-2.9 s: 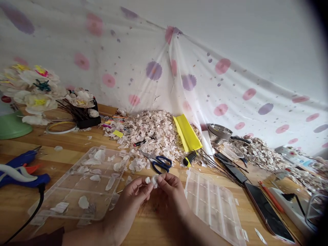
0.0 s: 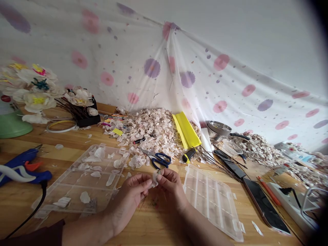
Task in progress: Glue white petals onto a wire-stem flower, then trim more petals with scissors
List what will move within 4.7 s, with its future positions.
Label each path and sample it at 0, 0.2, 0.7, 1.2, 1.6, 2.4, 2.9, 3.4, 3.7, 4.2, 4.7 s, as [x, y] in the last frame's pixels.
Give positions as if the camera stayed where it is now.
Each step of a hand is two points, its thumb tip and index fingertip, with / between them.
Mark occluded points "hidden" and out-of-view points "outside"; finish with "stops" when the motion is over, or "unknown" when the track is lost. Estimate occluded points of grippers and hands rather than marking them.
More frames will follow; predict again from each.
small white flower on wire stem: [156, 178] [158, 176] [159, 171] [153, 175] [154, 174] [153, 176] [153, 177] [153, 175] [157, 172] [155, 176] [156, 178]
left hand: [154, 180]/[153, 180] [155, 180]/[152, 180] [148, 168]/[151, 167] [152, 174]/[151, 177] [152, 174]/[151, 175] [152, 176]/[151, 181] [153, 175]/[152, 180] [151, 173]/[152, 178] [152, 176]/[150, 180] [153, 175]/[152, 183] [153, 178]/[155, 184]
right hand: [157, 174]/[158, 180] [161, 171]/[162, 178] [159, 172]/[161, 177] [160, 170]/[158, 179] [154, 177]/[156, 181] [153, 178]/[156, 184] [157, 174]/[158, 181] [158, 173]/[159, 179] [160, 170]/[161, 177] [154, 178]/[148, 182] [157, 180]/[151, 184]

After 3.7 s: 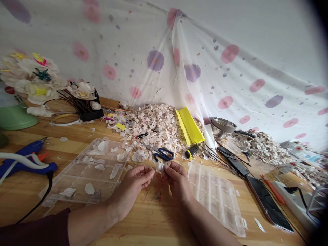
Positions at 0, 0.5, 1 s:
right hand: [163, 164]/[164, 171] [157, 172]/[151, 176] [160, 174]/[154, 178]

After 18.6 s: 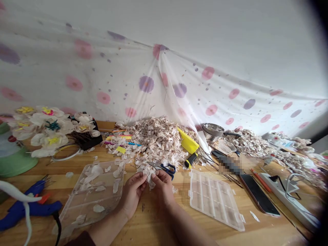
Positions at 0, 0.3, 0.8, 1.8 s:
blue-handled scissors: [165, 168] [165, 168] [165, 168] [174, 169]
left hand: [149, 175]/[147, 179] [150, 176]/[147, 179] [149, 176]/[146, 179] [149, 176]/[145, 169]
right hand: [152, 174]/[153, 180] [151, 175]/[154, 180] [155, 170]/[156, 179] [174, 173]/[176, 166]

